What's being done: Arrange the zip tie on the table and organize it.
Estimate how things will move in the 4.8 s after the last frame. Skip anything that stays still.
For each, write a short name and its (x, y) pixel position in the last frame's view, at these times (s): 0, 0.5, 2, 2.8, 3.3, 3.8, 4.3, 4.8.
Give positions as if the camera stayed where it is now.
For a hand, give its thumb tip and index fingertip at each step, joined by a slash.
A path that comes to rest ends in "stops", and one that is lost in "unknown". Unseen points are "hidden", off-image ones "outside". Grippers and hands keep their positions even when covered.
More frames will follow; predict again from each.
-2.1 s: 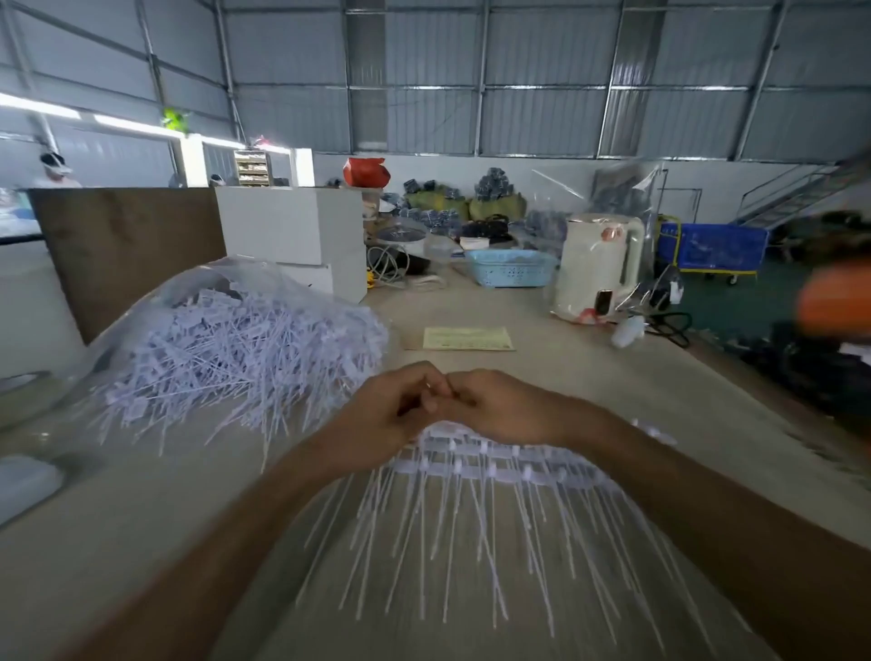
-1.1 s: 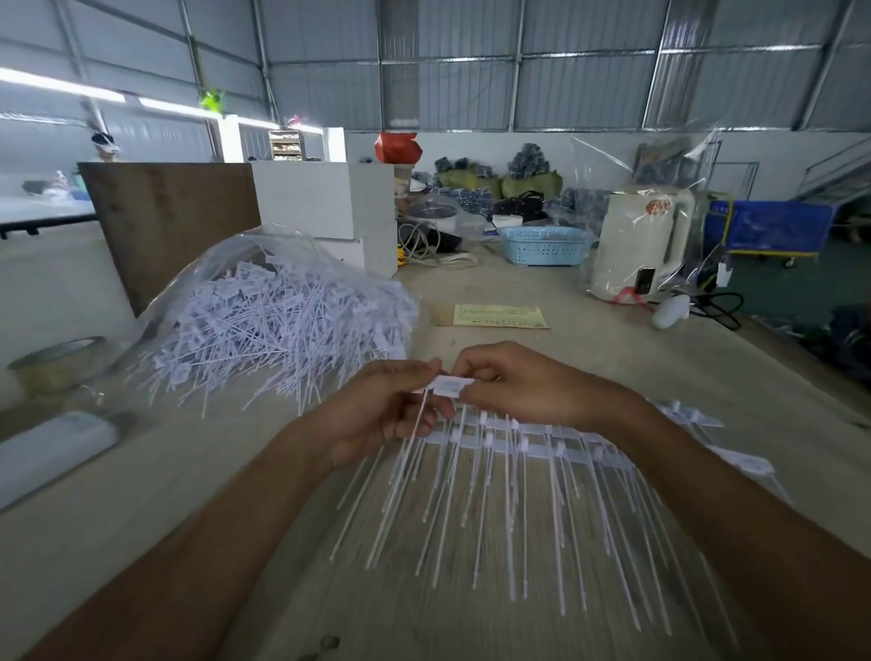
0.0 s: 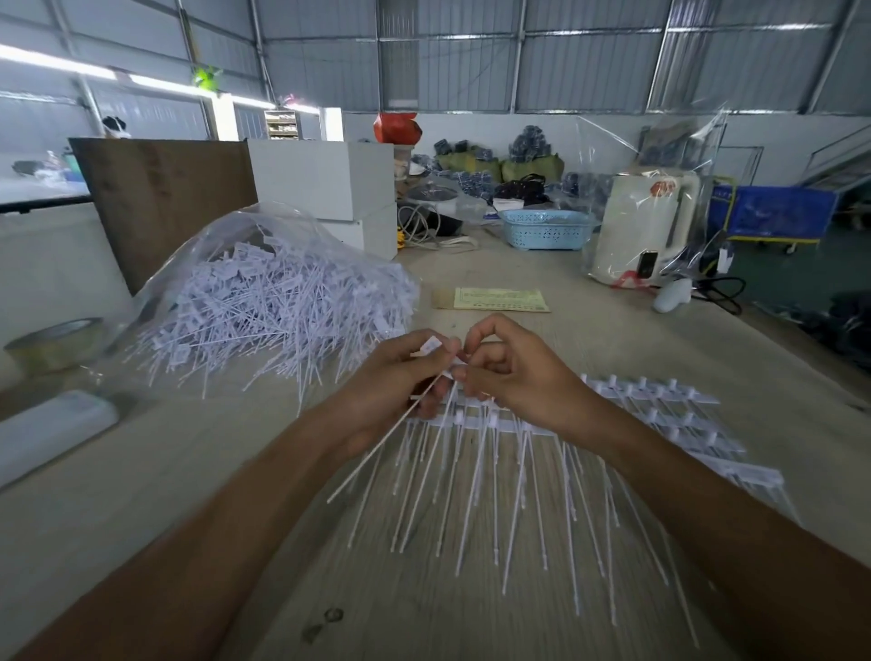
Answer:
white zip tie strip: (578, 433) (574, 441) (582, 442) (572, 434) (566, 445) (597, 455) (570, 452) (538, 453)
left hand: (459, 340)/(465, 363) (463, 350)/(447, 372) (475, 352)/(464, 380) (460, 324)/(470, 344) (489, 355)/(479, 383) (445, 363)/(430, 389) (517, 363)/(499, 388) (499, 388)/(476, 411)
right hand: (455, 371)/(470, 356) (463, 376)/(474, 404) (488, 388)/(485, 392) (491, 398)/(499, 371) (492, 391)/(508, 408) (522, 419)/(529, 443) (503, 399)/(513, 378) (486, 415)/(510, 427)

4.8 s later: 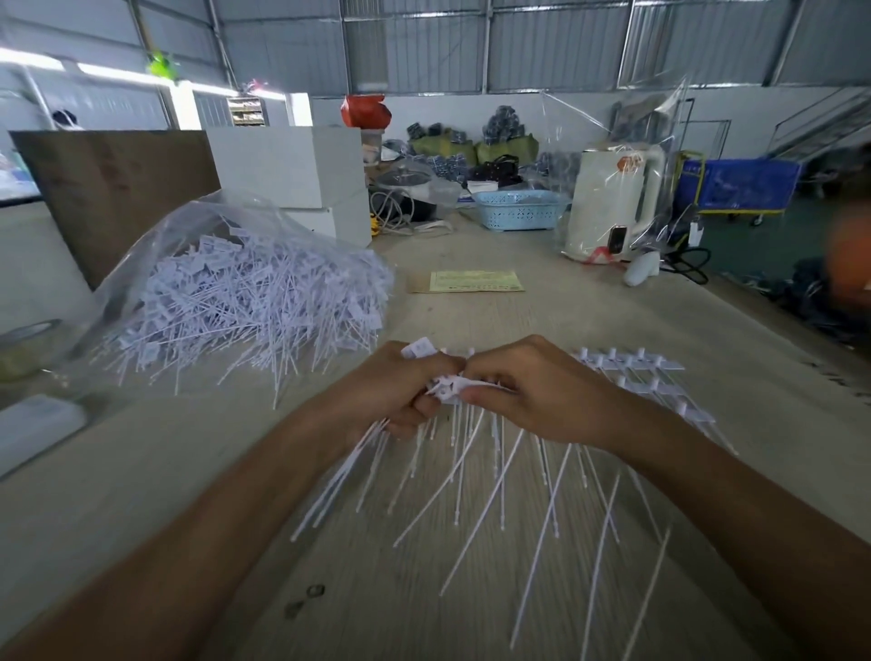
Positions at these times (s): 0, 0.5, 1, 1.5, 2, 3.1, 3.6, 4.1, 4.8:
white zip tie strip: (510, 425) (526, 422) (497, 399) (491, 422) (499, 407) (458, 423) (479, 408) (447, 373) (451, 386)
left hand: (470, 365)/(448, 389) (484, 352)/(460, 387) (465, 333)/(449, 373) (472, 397)/(449, 433) (498, 349)/(473, 389) (484, 396)/(452, 438) (497, 349)/(503, 400) (462, 326)/(451, 371) (478, 333)/(478, 384)
right hand: (459, 393)/(483, 402) (474, 400)/(481, 355) (472, 376)/(496, 401) (488, 429)/(487, 453) (480, 398)/(486, 369) (485, 419)/(497, 437) (478, 395)/(490, 371) (477, 364)/(483, 379) (482, 380)/(473, 363)

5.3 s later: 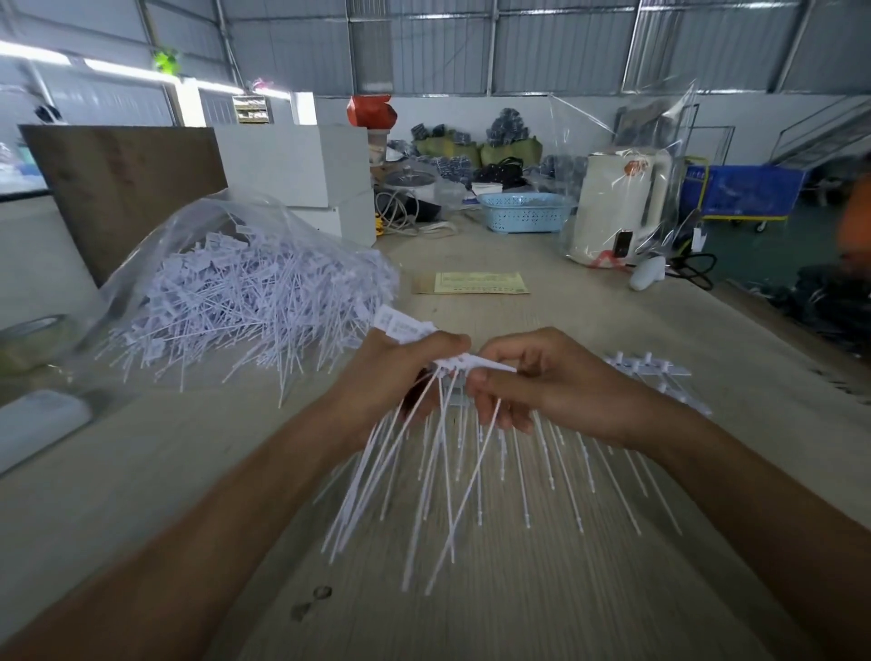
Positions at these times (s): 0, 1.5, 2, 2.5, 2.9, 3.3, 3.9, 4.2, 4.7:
white zip tie strip: (433, 382) (201, 362) (246, 255) hidden hidden hidden hidden hidden hidden
white zip tie strip: (612, 363) (612, 363) (612, 363) (612, 363) (527, 359) (535, 286) (610, 394) (578, 421) (590, 436)
left hand: (463, 339)/(452, 371) (197, 318)/(188, 324) (265, 243)/(263, 242) (282, 260)/(249, 233) (276, 285)/(278, 294) (408, 309)/(395, 281) (444, 325)/(458, 322) (450, 351)/(450, 366) (447, 383)/(429, 408)
right hand: (473, 376)/(472, 392) (298, 407)/(275, 368) (313, 382)/(298, 364) (336, 429)/(319, 417) (513, 359)/(513, 363) (533, 290)/(528, 292) (491, 375)/(505, 390) (458, 387)/(466, 410) (451, 408)/(478, 423)

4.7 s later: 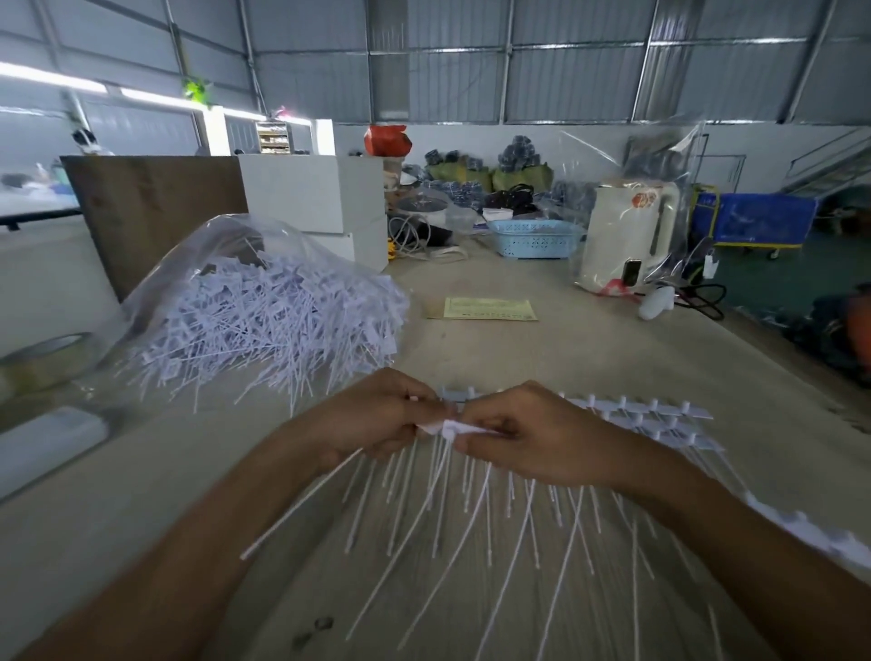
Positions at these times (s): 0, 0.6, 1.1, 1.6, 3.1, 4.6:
white zip tie strip: (592, 477) (576, 474) (584, 472) (580, 487) (571, 486) (570, 481)
left hand: (453, 413)/(435, 438) (507, 404)/(474, 431) (452, 392)/(434, 419) (431, 388)/(414, 408) (487, 413)/(491, 425) (452, 414)/(446, 417)
right hand: (457, 438)/(484, 454) (476, 438)/(479, 406) (478, 428)/(510, 449) (481, 457)/(501, 477) (488, 455)/(490, 426) (521, 448)/(523, 464)

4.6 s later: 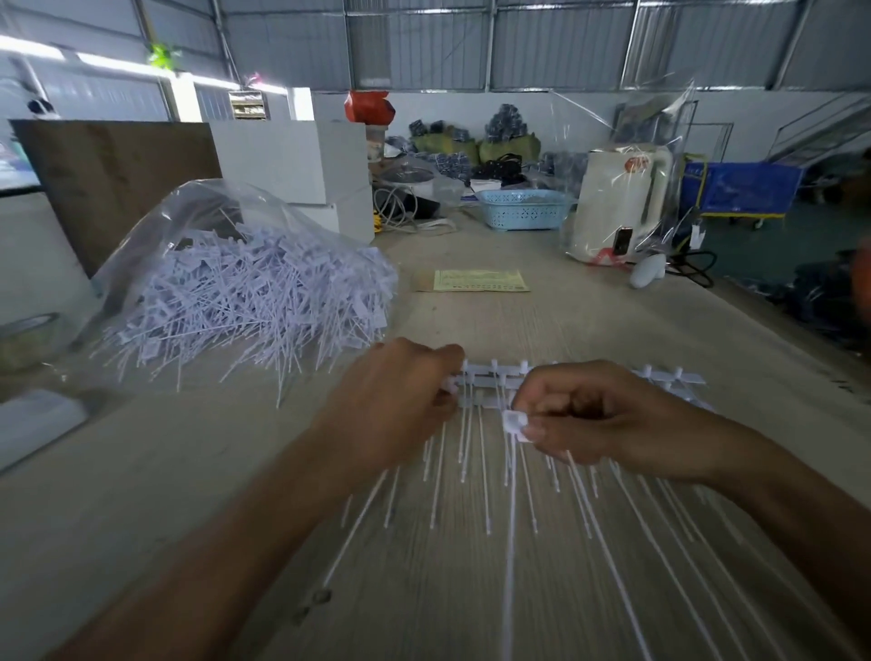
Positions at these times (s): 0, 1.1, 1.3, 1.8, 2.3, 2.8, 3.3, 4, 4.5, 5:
white zip tie strip: (572, 450) (562, 438) (550, 433) (532, 413) (514, 393) (503, 413) (503, 414) (503, 403) (486, 408) (436, 410)
left hand: (450, 386)/(444, 389) (504, 387)/(498, 384) (495, 388)/(498, 392) (501, 407)/(500, 401) (489, 374)/(497, 368) (490, 389)/(482, 404) (517, 386)/(520, 396) (534, 400)/(535, 391) (505, 384)/(507, 403) (476, 413)/(460, 424)
right hand: (523, 417)/(525, 434) (521, 409)/(540, 429) (519, 411)/(540, 431) (532, 402)/(538, 391) (541, 398)/(541, 404) (530, 403)/(553, 431) (531, 403)/(540, 385) (523, 409)/(535, 384) (534, 403)/(573, 445) (568, 450)/(579, 485)

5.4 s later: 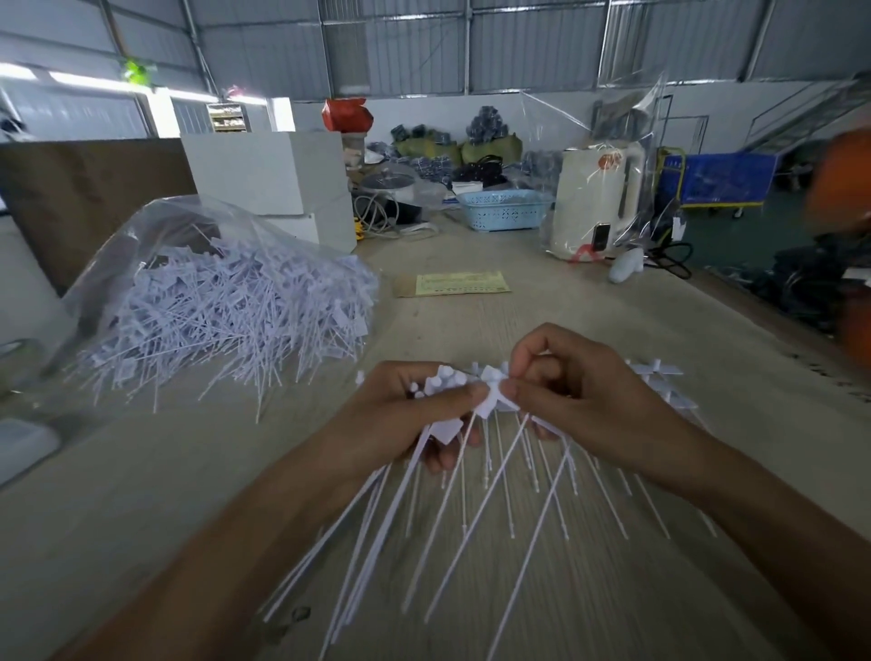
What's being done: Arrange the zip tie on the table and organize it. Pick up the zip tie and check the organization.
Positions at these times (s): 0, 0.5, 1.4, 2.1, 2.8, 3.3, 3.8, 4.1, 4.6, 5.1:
white zip tie strip: (452, 409) (449, 418) (448, 427) (376, 407) (237, 407) hidden hidden hidden hidden hidden
white zip tie strip: (506, 369) (506, 369) (506, 369) (506, 369) (506, 369) (506, 369) (522, 371) (528, 334) (580, 284) (603, 485)
left hand: (483, 389)/(490, 406) (470, 387)/(475, 407) (494, 410)/(508, 415) (427, 379)/(430, 387) (245, 321)/(241, 317) unknown
right hand: (508, 387)/(518, 386) (505, 408)/(499, 406) (486, 429)/(494, 404) (540, 375)/(540, 383) (447, 403)/(445, 390) (490, 413)/(477, 392) (539, 358)/(537, 369) (542, 322)/(537, 333) (595, 280)/(581, 281) (468, 437)/(498, 451)

